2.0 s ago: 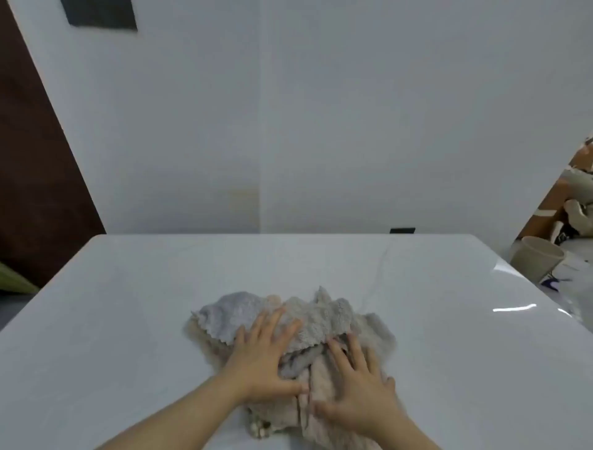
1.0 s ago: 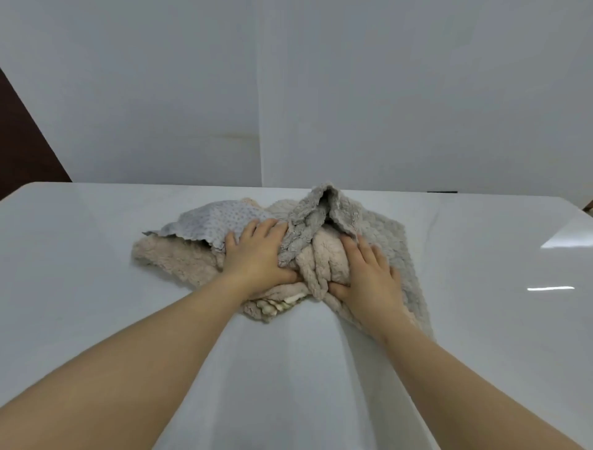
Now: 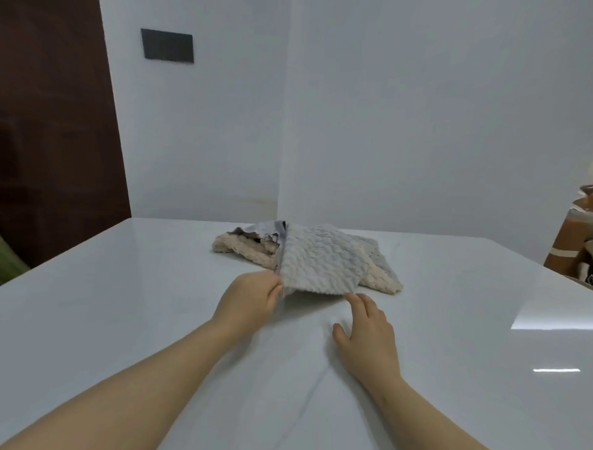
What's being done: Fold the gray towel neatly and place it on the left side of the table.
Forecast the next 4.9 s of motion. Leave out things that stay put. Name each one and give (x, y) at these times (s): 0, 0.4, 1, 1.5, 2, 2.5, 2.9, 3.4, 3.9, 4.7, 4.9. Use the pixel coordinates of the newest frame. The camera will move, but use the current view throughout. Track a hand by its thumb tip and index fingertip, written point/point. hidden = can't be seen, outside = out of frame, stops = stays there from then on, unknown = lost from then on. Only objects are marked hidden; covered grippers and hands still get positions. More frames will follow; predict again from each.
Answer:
gray textured towel: (317, 258) (313, 278) (309, 268) (288, 277) (218, 318) (230, 314) (236, 318) (237, 318) (229, 317) (225, 295) (228, 292)
left hand: (279, 278)/(274, 291) (272, 305)/(275, 301) (283, 285)/(281, 275) (239, 280)/(237, 287) (158, 291)/(170, 289) (215, 301)/(209, 281) (215, 301)/(209, 281) (210, 300)/(212, 283) (204, 295)/(216, 282) (195, 314)/(213, 294) (160, 308)/(173, 283)
right hand: (337, 318)/(342, 286) (328, 320)/(331, 288) (325, 290)/(313, 276) (308, 300)/(301, 294) (226, 290)/(225, 307) (246, 290)/(253, 280) (266, 285)/(271, 276) (274, 283)/(290, 271) (257, 288)/(260, 292) (278, 303)/(264, 286) (289, 299)/(283, 285)

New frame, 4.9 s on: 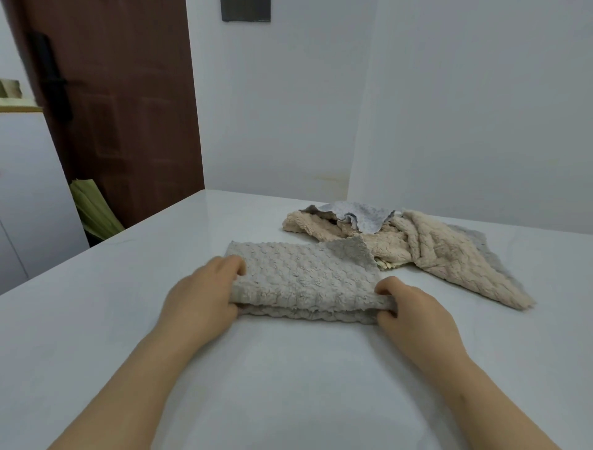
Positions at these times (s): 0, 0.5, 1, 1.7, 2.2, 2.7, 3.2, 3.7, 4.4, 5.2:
gray textured towel: (306, 283) (307, 299) (317, 312) (313, 305) (312, 306) (307, 305) (309, 264) (319, 260) (322, 309) (344, 297)
left hand: (230, 292)/(245, 265) (230, 267)/(224, 285) (231, 258)/(236, 265) (242, 258)/(246, 264) (245, 253)/(244, 257) (242, 251)/(238, 252) (225, 214)/(223, 214) (218, 201)/(216, 202) (253, 279)/(261, 257) (341, 309)/(336, 279)
right hand: (381, 302)/(373, 282) (384, 279)/(400, 305) (401, 278)/(403, 295) (378, 275)/(394, 286) (381, 276)/(382, 274) (374, 281)/(377, 276) (396, 243)/(399, 233) (412, 222)/(418, 219) (382, 291)/(393, 265) (406, 271)/(410, 242)

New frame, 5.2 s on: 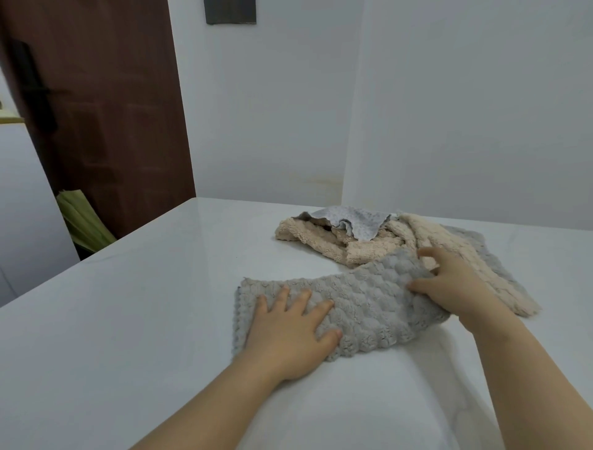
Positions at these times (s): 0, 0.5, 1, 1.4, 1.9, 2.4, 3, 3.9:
gray textured towel: (341, 311) (320, 312) (302, 308) (297, 314) (299, 317) (296, 315) (292, 299) (258, 281)
left hand: (338, 325)/(332, 292) (270, 249)/(275, 255) (271, 280)/(271, 267) (269, 297)/(269, 280) (275, 269)/(275, 247) (288, 306)/(276, 280) (271, 305)/(258, 305) (220, 285)/(211, 261)
right hand: (405, 281)/(408, 249) (324, 253)/(335, 237) (321, 267)/(321, 268) (316, 298)/(315, 297) (314, 280)/(310, 256) (309, 302)/(309, 278) (310, 310)/(331, 311) (264, 285)/(265, 262)

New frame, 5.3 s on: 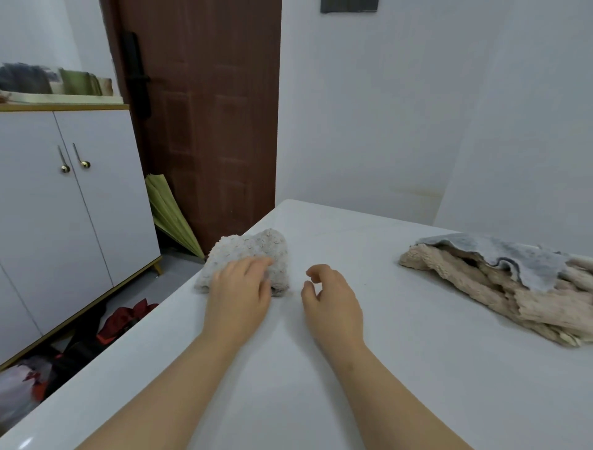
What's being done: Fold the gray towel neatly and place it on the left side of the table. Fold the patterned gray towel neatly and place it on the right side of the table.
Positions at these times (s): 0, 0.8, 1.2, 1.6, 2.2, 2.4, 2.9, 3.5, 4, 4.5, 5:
gray textured towel: (246, 260) (229, 253) stops
gray dotted towel: (510, 257) (510, 257) (506, 253) (533, 264) (493, 313) (480, 305) (496, 374) (477, 405) (502, 411) (499, 399) (498, 377)
left hand: (266, 282)/(270, 275) (508, 317)/(514, 304) (534, 286)/(530, 268) (527, 250)/(518, 251) (442, 326)/(456, 338) (483, 365)/(484, 359) (478, 349)/(479, 335) (453, 340)/(431, 340) (488, 371)/(458, 367) (469, 372)/(464, 358) (456, 367)/(468, 382)
right hand: (311, 277)/(307, 265) outside outside outside (578, 380)/(554, 354) (565, 381)/(539, 351) (564, 388)/(537, 360) (552, 380)/(539, 380) (572, 386)/(564, 390) (551, 417)/(529, 380) (545, 427)/(559, 444)

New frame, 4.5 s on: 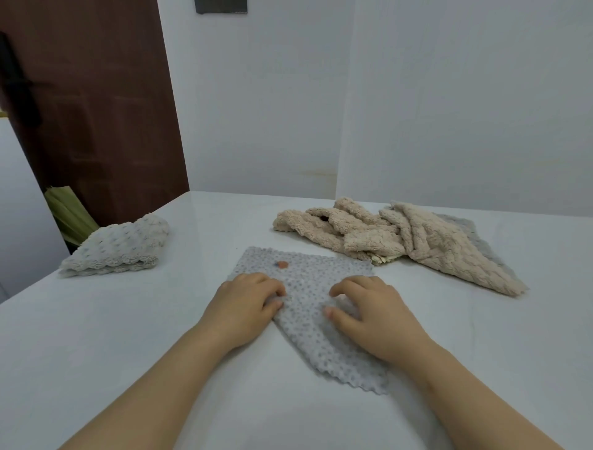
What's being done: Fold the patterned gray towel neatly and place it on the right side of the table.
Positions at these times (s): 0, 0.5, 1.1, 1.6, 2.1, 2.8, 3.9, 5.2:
gray dotted towel: (310, 306) (305, 289) (300, 292) (301, 286) (296, 284) (308, 317) (306, 322) (314, 325)
left hand: (283, 290)/(288, 284) (272, 288)/(278, 295) (311, 336)/(307, 311) (269, 292)/(282, 287) (242, 242)/(244, 236) (260, 294)/(268, 296) (243, 282)/(250, 282) (265, 294)/(255, 297)
right hand: (319, 302)/(320, 285) (321, 311)/(324, 319) (304, 331)/(310, 312) (330, 306)/(323, 283) (353, 304)/(360, 308) (365, 294)/(375, 305) (364, 279)/(357, 287) (369, 292)/(369, 296)

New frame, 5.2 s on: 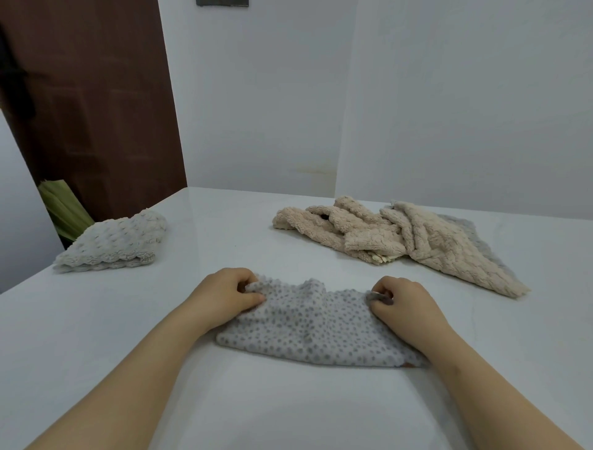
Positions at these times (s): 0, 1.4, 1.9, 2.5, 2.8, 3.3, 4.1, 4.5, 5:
gray dotted towel: (315, 325) (312, 297) (316, 298) (315, 300) (317, 301) (328, 300) (298, 302) (296, 292) (295, 297)
left hand: (265, 292)/(254, 295) (244, 247)/(234, 244) (244, 269)/(256, 270) (330, 308)/(325, 277) (337, 310)/(328, 280) (351, 310)/(340, 278) (268, 250)/(270, 252) (268, 265)/(277, 260) (267, 286)/(271, 277)
right hand: (370, 292)/(371, 295) (390, 251)/(399, 249) (383, 276)/(393, 248) (381, 276)/(390, 257) (392, 294)/(383, 268) (393, 296)/(408, 305) (293, 260)/(294, 259) (330, 273)/(327, 280) (321, 277)/(323, 284)

